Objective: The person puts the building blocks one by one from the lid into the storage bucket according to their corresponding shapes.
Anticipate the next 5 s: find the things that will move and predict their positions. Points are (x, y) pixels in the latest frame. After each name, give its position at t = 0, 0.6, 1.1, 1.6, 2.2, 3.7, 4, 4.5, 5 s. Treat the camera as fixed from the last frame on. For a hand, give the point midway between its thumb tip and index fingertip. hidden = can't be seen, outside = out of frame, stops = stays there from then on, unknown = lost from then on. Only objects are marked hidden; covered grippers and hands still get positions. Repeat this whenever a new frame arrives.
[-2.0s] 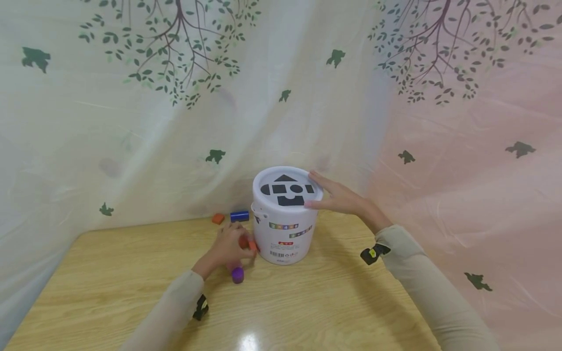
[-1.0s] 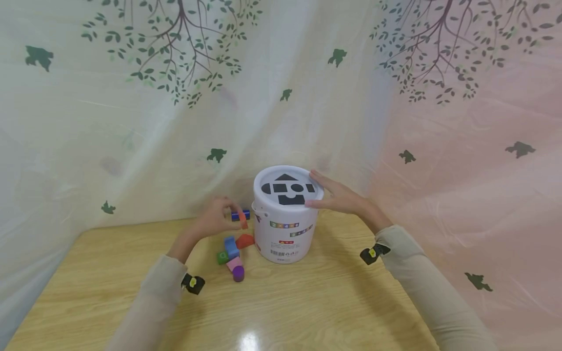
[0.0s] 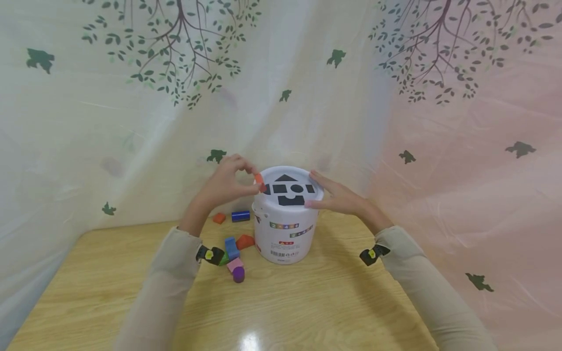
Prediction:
orange rectangular block: (260, 181) (285, 179) (299, 180) (304, 178) (307, 180) hidden hidden hidden hidden
left hand: (259, 183) (285, 179) (298, 179) (305, 179) (308, 179) (302, 176) (292, 174) (272, 172) (257, 175)

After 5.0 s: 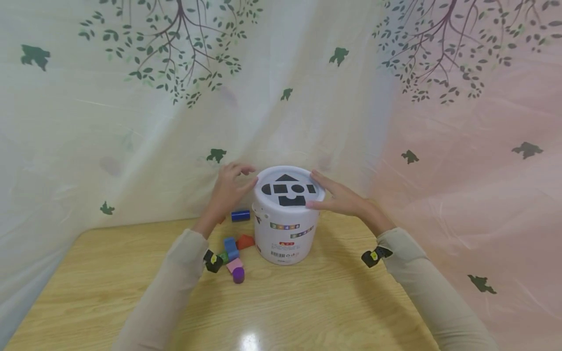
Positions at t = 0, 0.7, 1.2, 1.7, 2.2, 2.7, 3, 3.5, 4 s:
left hand: (257, 175) (241, 200) (241, 211) (242, 213) (243, 216) (244, 218) (243, 223) stops

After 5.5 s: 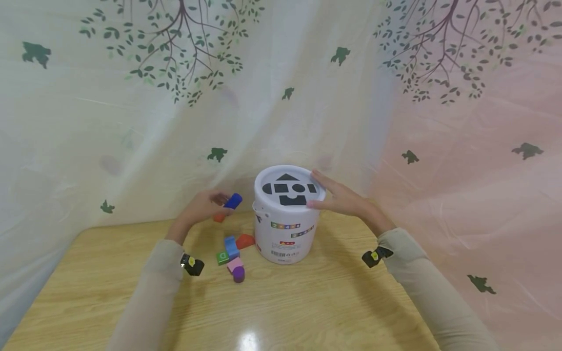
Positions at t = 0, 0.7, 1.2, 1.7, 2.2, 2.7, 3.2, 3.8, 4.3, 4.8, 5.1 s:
dark blue cylinder block: (233, 202) (237, 177) (257, 171) (275, 171) (284, 170) (296, 170) (297, 174) (297, 176) (298, 177) hidden hidden
left hand: (234, 205) (239, 181) (259, 173) (278, 173) (287, 172) (298, 172) (299, 175) (300, 176) (299, 178) (298, 176) (297, 173)

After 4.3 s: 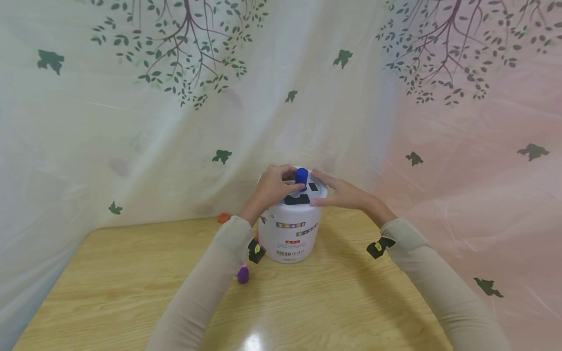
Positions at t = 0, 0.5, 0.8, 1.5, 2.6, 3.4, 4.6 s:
left hand: (303, 179) (301, 177) (300, 175) (276, 168) (230, 200) (226, 216) (227, 219)

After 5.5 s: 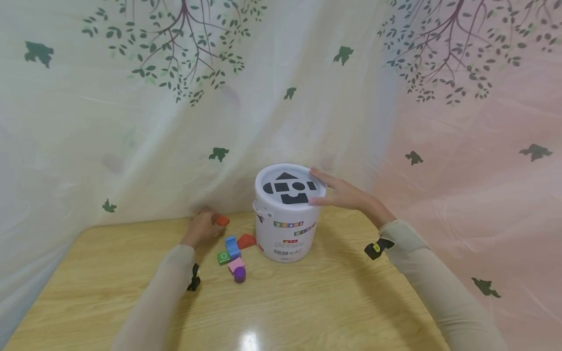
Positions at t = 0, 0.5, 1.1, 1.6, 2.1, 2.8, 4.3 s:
orange square block: (222, 220) (221, 223) (219, 226) (221, 212) (231, 191) (259, 174) (280, 181)
left hand: (223, 224) (221, 228) (219, 228) (220, 216) (229, 194) (256, 177) (279, 183)

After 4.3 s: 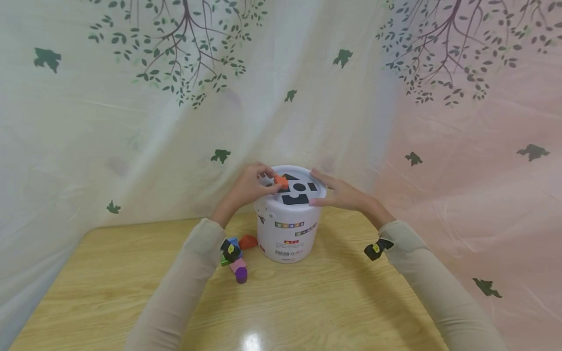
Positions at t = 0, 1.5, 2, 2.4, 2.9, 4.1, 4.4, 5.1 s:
left hand: (279, 184) (279, 179) (261, 177) (248, 192) (247, 222) (250, 240) (250, 239) (248, 234)

